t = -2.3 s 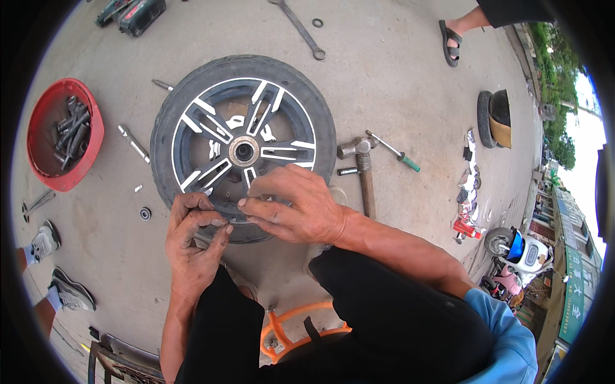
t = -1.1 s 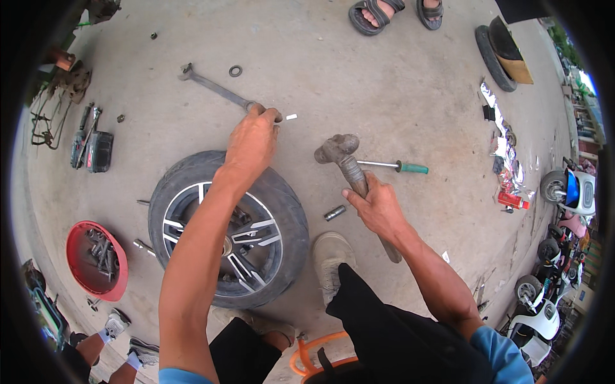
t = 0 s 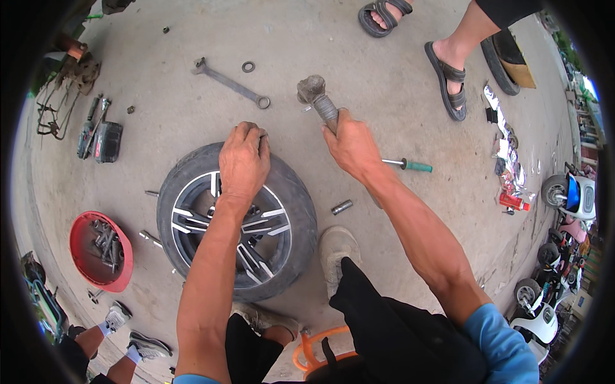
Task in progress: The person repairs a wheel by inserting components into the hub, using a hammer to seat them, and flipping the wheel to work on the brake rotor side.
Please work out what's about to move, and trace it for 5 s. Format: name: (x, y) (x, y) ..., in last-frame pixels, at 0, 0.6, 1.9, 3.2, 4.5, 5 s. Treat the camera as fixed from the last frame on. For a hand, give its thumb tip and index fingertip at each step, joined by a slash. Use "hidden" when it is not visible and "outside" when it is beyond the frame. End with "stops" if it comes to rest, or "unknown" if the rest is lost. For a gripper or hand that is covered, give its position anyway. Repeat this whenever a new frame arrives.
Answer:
ball-peen hammer with wooden handle: (329, 114) (324, 123) (397, 154) stops
small round wheel bearing: (186, 287) (186, 287) (186, 287) (186, 287) (185, 288) (186, 269)
small red and silver metal shim: (307, 108) hidden (307, 110) (224, 239) (238, 262) (235, 244)
left hand: (263, 140)/(261, 134) (263, 140)/(261, 134) (296, 116)/(291, 111) (224, 223)/(224, 215) (195, 286)/(184, 279) (197, 270)/(181, 259)
right hand: (326, 129)/(339, 126) (326, 138)/(337, 132) (356, 150)/(361, 136) (246, 202)/(242, 217) (260, 242)/(266, 244) (255, 224)/(261, 224)

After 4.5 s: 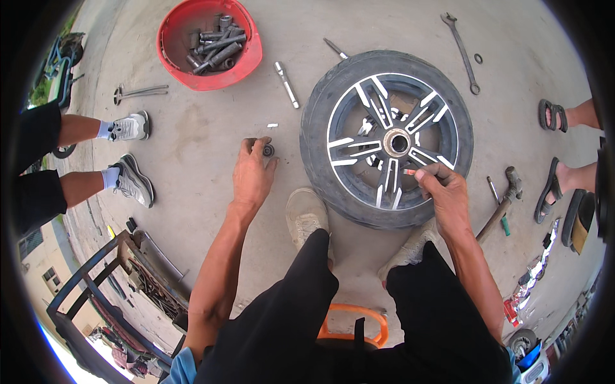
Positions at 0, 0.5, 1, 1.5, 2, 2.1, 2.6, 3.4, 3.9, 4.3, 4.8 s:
small round wheel bearing: (268, 151) (335, 131) (407, 145) (408, 144) (406, 144) (405, 144) (389, 138) (394, 159) (397, 171) stops
small red and silver metal shim: (409, 172) (416, 155) (410, 150) stops
left hand: (274, 158)/(269, 143) (326, 144)/(325, 118) (396, 155)/(404, 134) (394, 154)/(402, 135) (392, 156)/(399, 132) (392, 155)/(397, 131) (385, 151)/(384, 129) (391, 171)/(399, 136) (395, 183)/(398, 144) (401, 188)/(398, 152) (397, 183)/(397, 147)
right hand: (418, 173)/(417, 179) (420, 157)/(417, 161) (411, 149)/(410, 153) (411, 149)/(410, 151) (409, 150)/(408, 153) (409, 150)/(409, 153) (413, 147)/(417, 157) stops

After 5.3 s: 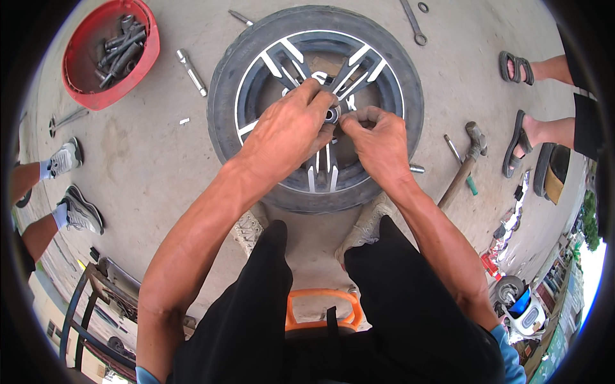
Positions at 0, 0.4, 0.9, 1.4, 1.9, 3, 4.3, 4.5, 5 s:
ball-peen hammer with wooden handle: (468, 163) (468, 163) (469, 164) (470, 165) (410, 151) (385, 145) (370, 141) (382, 150) (367, 141)
left hand: (326, 130)/(331, 101) (325, 128)/(328, 105) (325, 128)/(326, 108) (326, 124)/(324, 102) (327, 124)/(324, 97) (325, 124)/(320, 97) (272, 143)/(247, 100) stops
right hand: (345, 121)/(348, 126) (344, 121)/(347, 126) (401, 131)/(412, 122) (458, 179)/(457, 176) (407, 205)/(423, 179) (394, 197)/(407, 167) (389, 195)/(400, 165) (390, 195)/(403, 166) (386, 193)/(397, 165)

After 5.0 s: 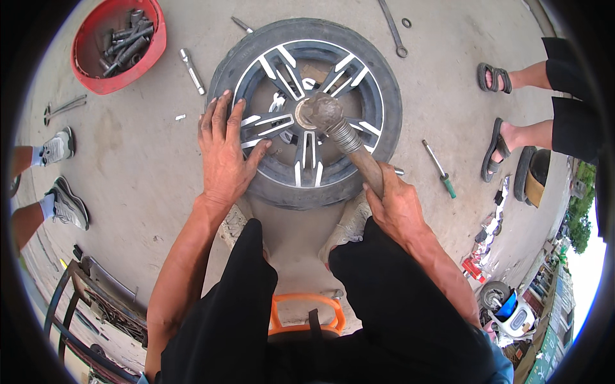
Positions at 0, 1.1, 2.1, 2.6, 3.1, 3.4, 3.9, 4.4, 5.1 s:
ball-peen hammer with wooden handle: (349, 142) (388, 144) (368, 149) (366, 148) (363, 147) (354, 140) (348, 143) (360, 144) (398, 147)
right hand: (367, 191)/(377, 164) (380, 189)/(379, 163) (357, 179)/(363, 171) (354, 179)/(364, 170) (353, 175)/(365, 170) (354, 177)/(364, 173) (353, 176)/(366, 171) (359, 173)/(368, 174) (379, 174)/(382, 186)

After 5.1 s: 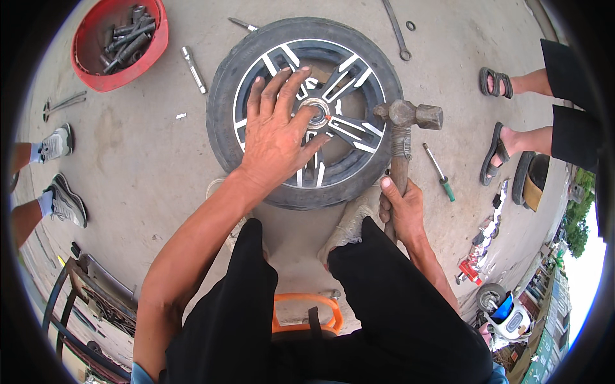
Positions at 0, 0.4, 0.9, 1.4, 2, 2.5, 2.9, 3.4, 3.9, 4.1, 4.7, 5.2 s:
ball-peen hammer with wooden handle: (401, 150) (390, 149) (388, 148) (382, 156) (373, 155) (361, 151) (397, 148) (386, 151) (378, 154) (353, 142) (340, 148) (340, 142)
left hand: (318, 139)/(313, 114) (328, 124)/(318, 116) (316, 138)/(314, 118) (300, 139)/(305, 107) (299, 139)/(304, 107) (298, 140)/(300, 105) (279, 172)/(280, 112) (302, 152)/(313, 116) (274, 161)/(272, 123) (274, 162)/(272, 125) (278, 164)/(273, 124) (281, 164)/(275, 123)
right hand: (382, 177)/(384, 188) (374, 179)/(377, 191) (372, 178)/(377, 189) (377, 192)/(384, 182) (360, 182)/(362, 187) (356, 181)/(360, 186) (394, 164)/(379, 170) (374, 170)/(371, 177) (374, 181)/(388, 162) (345, 186)/(354, 170) (349, 176)/(360, 151) (348, 171)/(359, 150)

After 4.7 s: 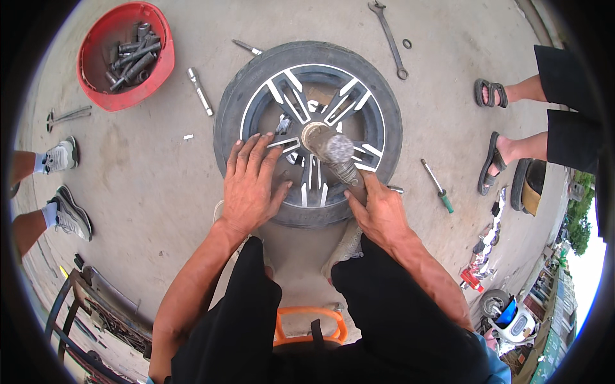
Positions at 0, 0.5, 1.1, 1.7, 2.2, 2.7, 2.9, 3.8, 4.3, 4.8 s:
ball-peen hammer with wooden handle: (344, 168) (345, 162) (421, 204) stops
left hand: (284, 184)/(280, 146) (287, 184)/(282, 145) (299, 203)/(303, 165) (307, 186)/(312, 143) (314, 181)/(318, 139) (319, 173)/(318, 135) (317, 173)/(316, 137) (315, 169)/(307, 133) (317, 163)/(309, 128) (317, 162)/(310, 129)
right hand: (352, 195)/(363, 171) (351, 190)/(361, 170) (406, 217)/(405, 218) (381, 162)/(404, 137) (360, 148)/(379, 121) (360, 147)/(377, 120) (360, 147)/(377, 120) (363, 146)/(379, 120) (366, 141)/(379, 119) (364, 139)/(378, 117)

